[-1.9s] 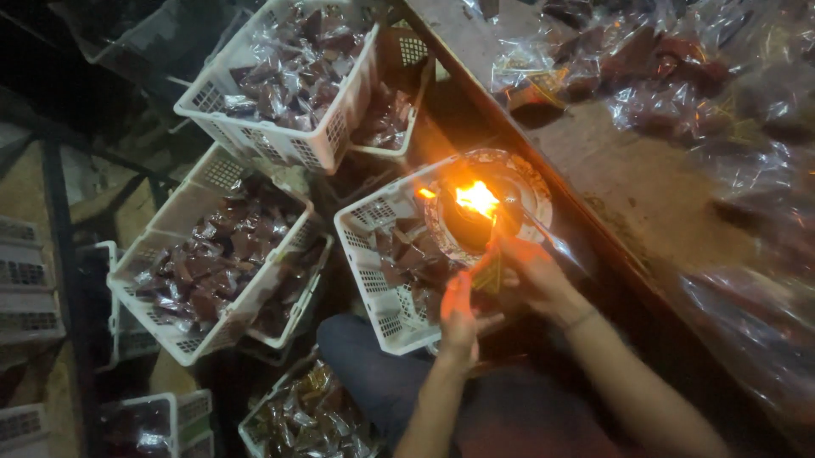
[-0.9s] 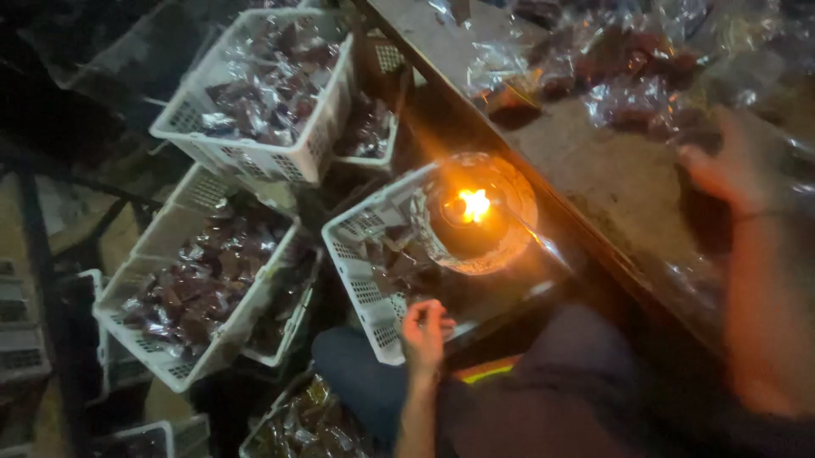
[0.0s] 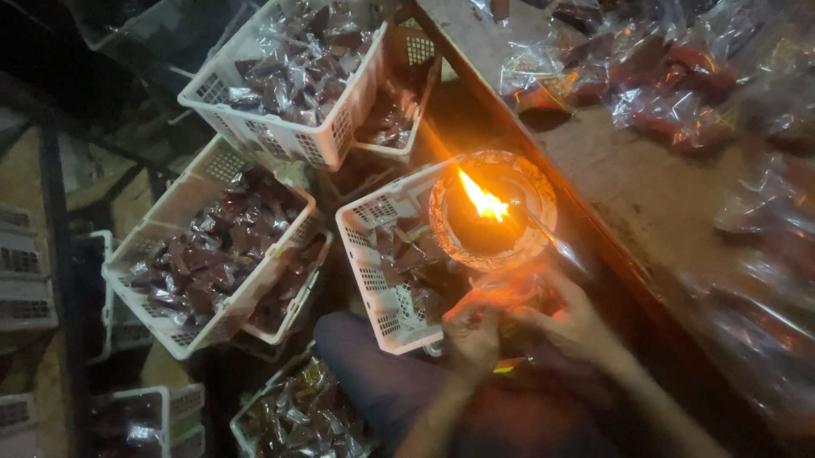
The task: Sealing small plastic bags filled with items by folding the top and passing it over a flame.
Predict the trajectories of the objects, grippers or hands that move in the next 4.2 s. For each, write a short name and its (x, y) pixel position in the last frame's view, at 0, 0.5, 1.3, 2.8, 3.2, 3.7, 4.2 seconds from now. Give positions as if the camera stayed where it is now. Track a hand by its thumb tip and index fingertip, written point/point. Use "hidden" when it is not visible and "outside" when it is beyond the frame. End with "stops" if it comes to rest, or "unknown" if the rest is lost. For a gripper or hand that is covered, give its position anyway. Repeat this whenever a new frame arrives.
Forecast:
clear plastic bag of brown pieces: (507, 299) (493, 290) (498, 291) (489, 286) (470, 291) hidden hidden
clear plastic bag of brown pieces: (666, 118) (666, 118) (666, 118) (666, 118) (666, 118) (663, 123) (529, 298)
left hand: (501, 300)/(509, 302) (482, 296)/(487, 293) (461, 281)/(468, 304) (474, 276)/(468, 273) (456, 284)/(452, 283) (458, 311)/(462, 306) (514, 310)/(509, 297)
right hand: (523, 313)/(517, 286) (522, 283)/(537, 285) (521, 281)/(533, 267) (494, 260)/(497, 270) (559, 201)/(563, 198) (651, 127)/(662, 128) (595, 273)/(580, 275)

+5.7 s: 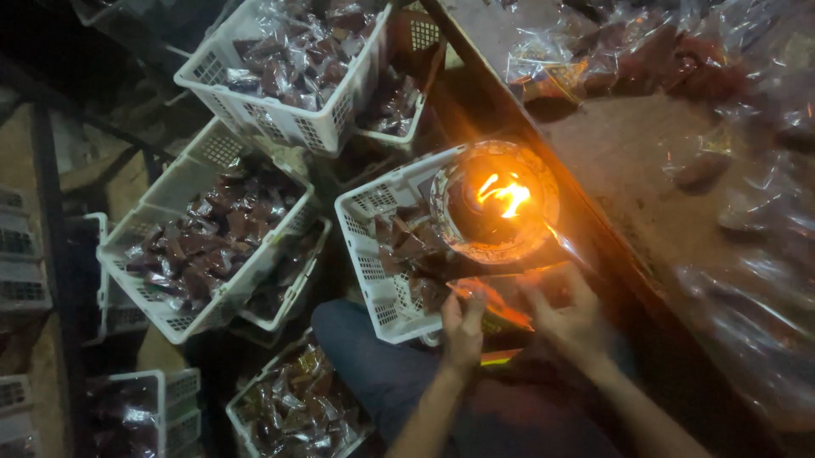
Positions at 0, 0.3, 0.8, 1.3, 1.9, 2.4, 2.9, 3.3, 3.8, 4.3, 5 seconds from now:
clear plastic bag of brown pieces: (503, 296) (493, 296) (485, 319) (493, 281) (505, 284) hidden hidden hidden hidden hidden hidden
clear plastic bag of brown pieces: (713, 290) (713, 290) (713, 290) (713, 290) (713, 290) (710, 286) (546, 308) (503, 293) (501, 288) (497, 302) (502, 303)
left hand: (480, 285)/(491, 291) (460, 277)/(455, 276) (444, 275)/(440, 276) (468, 272)/(481, 274) (479, 282)/(474, 267) (447, 295)/(440, 287) (519, 303)/(545, 302) (489, 301)/(483, 284) (496, 304)/(488, 295) (488, 302)/(477, 301) (446, 298)/(472, 283)
right hand: (511, 283)/(525, 291) (511, 295)/(518, 289) (495, 321)/(504, 334) (502, 250)/(497, 265) (524, 262)/(531, 291) (711, 288)/(726, 266) (558, 312)/(545, 310) (549, 292)/(543, 293) (541, 284)/(531, 291) (528, 294)/(507, 300) (536, 295)/(513, 305)

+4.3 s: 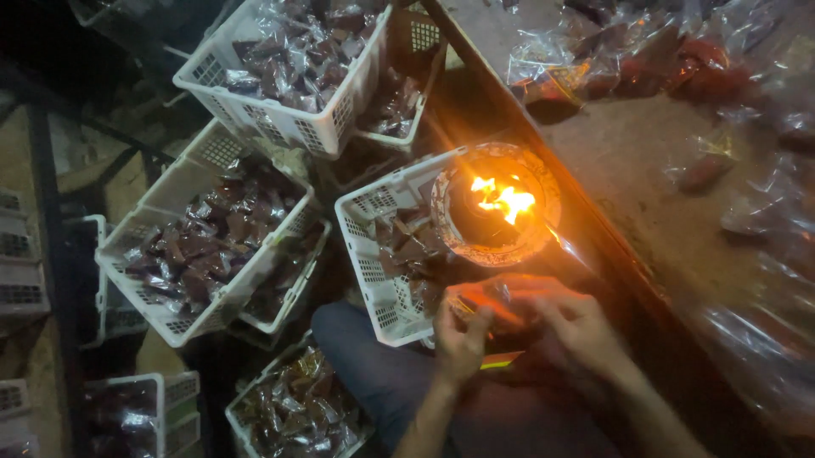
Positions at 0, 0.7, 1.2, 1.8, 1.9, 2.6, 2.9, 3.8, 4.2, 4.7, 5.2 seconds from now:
clear plastic bag of brown pieces: (499, 305) (505, 307) (478, 301) (487, 291) (491, 298) (499, 273) (505, 271) hidden hidden hidden hidden
clear plastic bag of brown pieces: (703, 170) (703, 170) (703, 170) (703, 170) (703, 170) (703, 170) (703, 170) (698, 159) (550, 287) (500, 288) (496, 294)
left hand: (490, 305)/(479, 304) (447, 301)/(473, 285) (456, 289)/(458, 286) (469, 282)/(466, 275) (475, 285)/(471, 275) (474, 269)/(479, 273) (477, 274)/(483, 266) (458, 299)/(451, 293) (559, 333)/(528, 280) (479, 300)/(482, 288) (459, 290)/(482, 284)
right hand: (531, 297)/(509, 303) (539, 299)/(515, 309) (516, 302)/(510, 301) (517, 298)/(509, 284) (515, 297)/(511, 297) (503, 241)/(506, 249) (507, 247)/(502, 258) (692, 172)/(720, 157) (600, 252)/(606, 247) (542, 316)/(530, 278) (522, 274)/(525, 278)

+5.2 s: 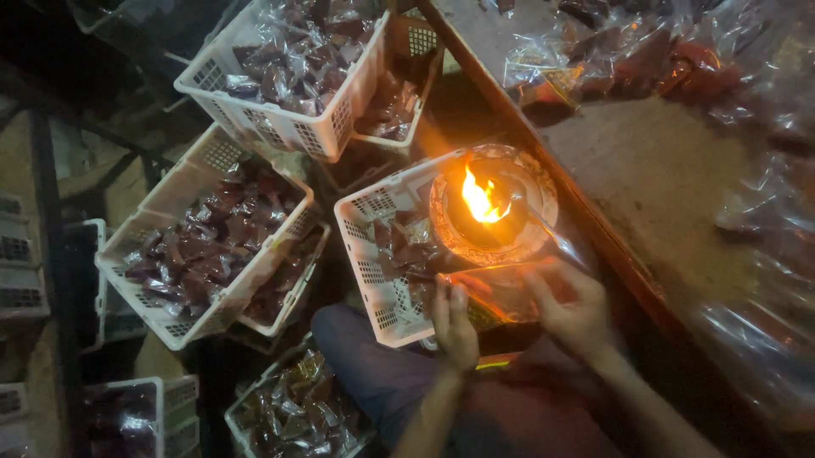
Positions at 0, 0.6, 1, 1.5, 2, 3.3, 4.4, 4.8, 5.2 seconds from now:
clear plastic bag of brown pieces: (494, 293) (478, 290) (470, 297) (499, 260) (506, 285) hidden hidden hidden hidden
clear plastic bag of brown pieces: (751, 214) (751, 214) (751, 214) (751, 214) (751, 214) (498, 307) (500, 323) (498, 340) (496, 315)
left hand: (457, 289)/(480, 284) (444, 278)/(432, 261) (405, 262)/(410, 260) (470, 264)/(480, 266) (487, 275)/(479, 265) (512, 317)/(511, 300) (480, 299)/(495, 314) (481, 296)/(518, 310) (478, 292)/(487, 304)
right hand: (519, 273)/(522, 276) (499, 287)/(493, 283) (495, 301)/(511, 311) (497, 228)/(492, 244) (539, 252)/(526, 281) (522, 313)/(517, 312) (525, 292)/(525, 300) (509, 319)/(512, 325) (503, 329)/(516, 327)

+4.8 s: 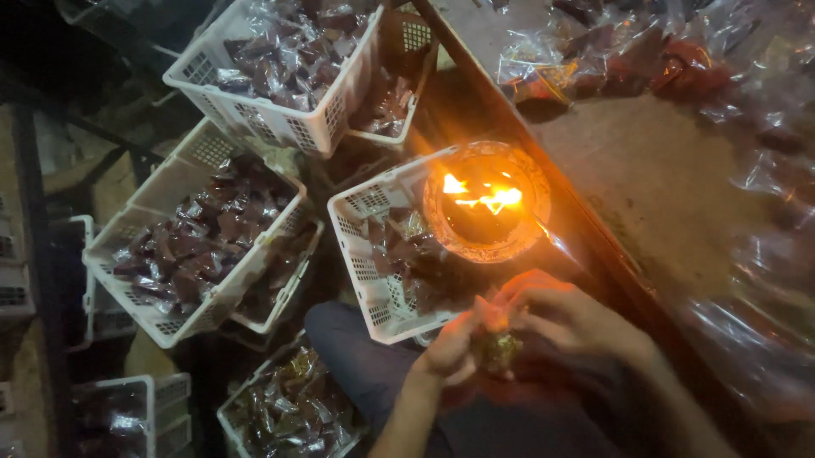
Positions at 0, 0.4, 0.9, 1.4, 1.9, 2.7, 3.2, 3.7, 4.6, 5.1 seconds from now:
clear plastic bag of brown pieces: (498, 341) (495, 315) (495, 324) (493, 297) (491, 290) (502, 301) (482, 298) (492, 299) (479, 298) (493, 303)
left hand: (481, 296)/(517, 311) (478, 292)/(486, 305) (496, 309)/(485, 305) (469, 303)/(495, 315) (497, 316)/(501, 331) (462, 310)/(477, 284) (458, 289)/(475, 293) (457, 285)/(466, 294) (438, 260)/(442, 263) (495, 289)/(501, 293)
right hand: (509, 320)/(512, 326) (503, 329)/(516, 328) (530, 298)/(504, 309) (519, 305)/(512, 302) (508, 315)/(504, 288) (527, 289)/(514, 293) (505, 296)/(509, 308) (518, 273)/(533, 273) (475, 312)/(486, 317) (470, 296)/(460, 314)

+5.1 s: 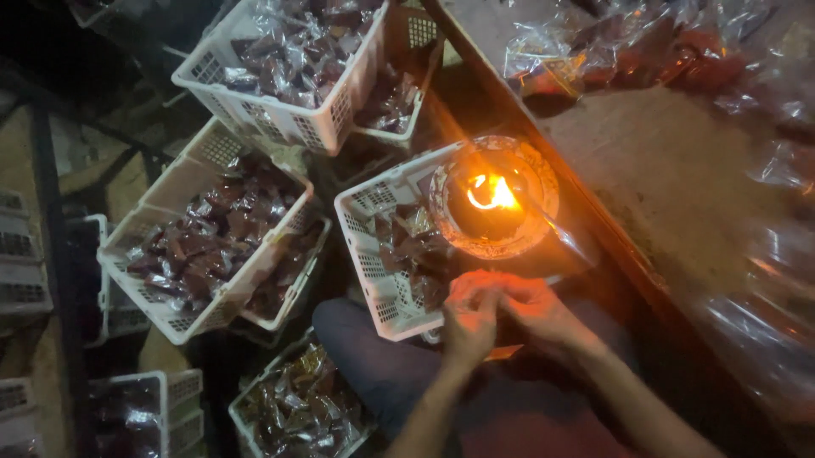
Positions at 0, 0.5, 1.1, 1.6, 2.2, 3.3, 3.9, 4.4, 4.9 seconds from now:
clear plastic bag of brown pieces: (497, 295) (505, 281) (502, 260) (485, 287) (448, 291) hidden hidden hidden hidden
clear plastic bag of brown pieces: hidden (786, 257) (786, 257) (786, 257) (786, 257) (595, 252) (492, 284) (515, 296) (490, 290)
left hand: (500, 281)/(506, 285) (413, 251)/(428, 258) (473, 286)/(489, 291) (477, 273)/(460, 256) (434, 287)/(436, 283) (492, 292)/(517, 292) (475, 287)/(476, 274) (444, 286)/(463, 270) (480, 287)/(485, 273)
right hand: (474, 288)/(464, 306) (505, 278)/(501, 284) (504, 237)/(496, 255) (487, 293)/(504, 314) (632, 237)/(622, 245) (629, 241)/(624, 210) (534, 322)/(545, 283) (531, 292)/(505, 293) (515, 300)/(505, 281)

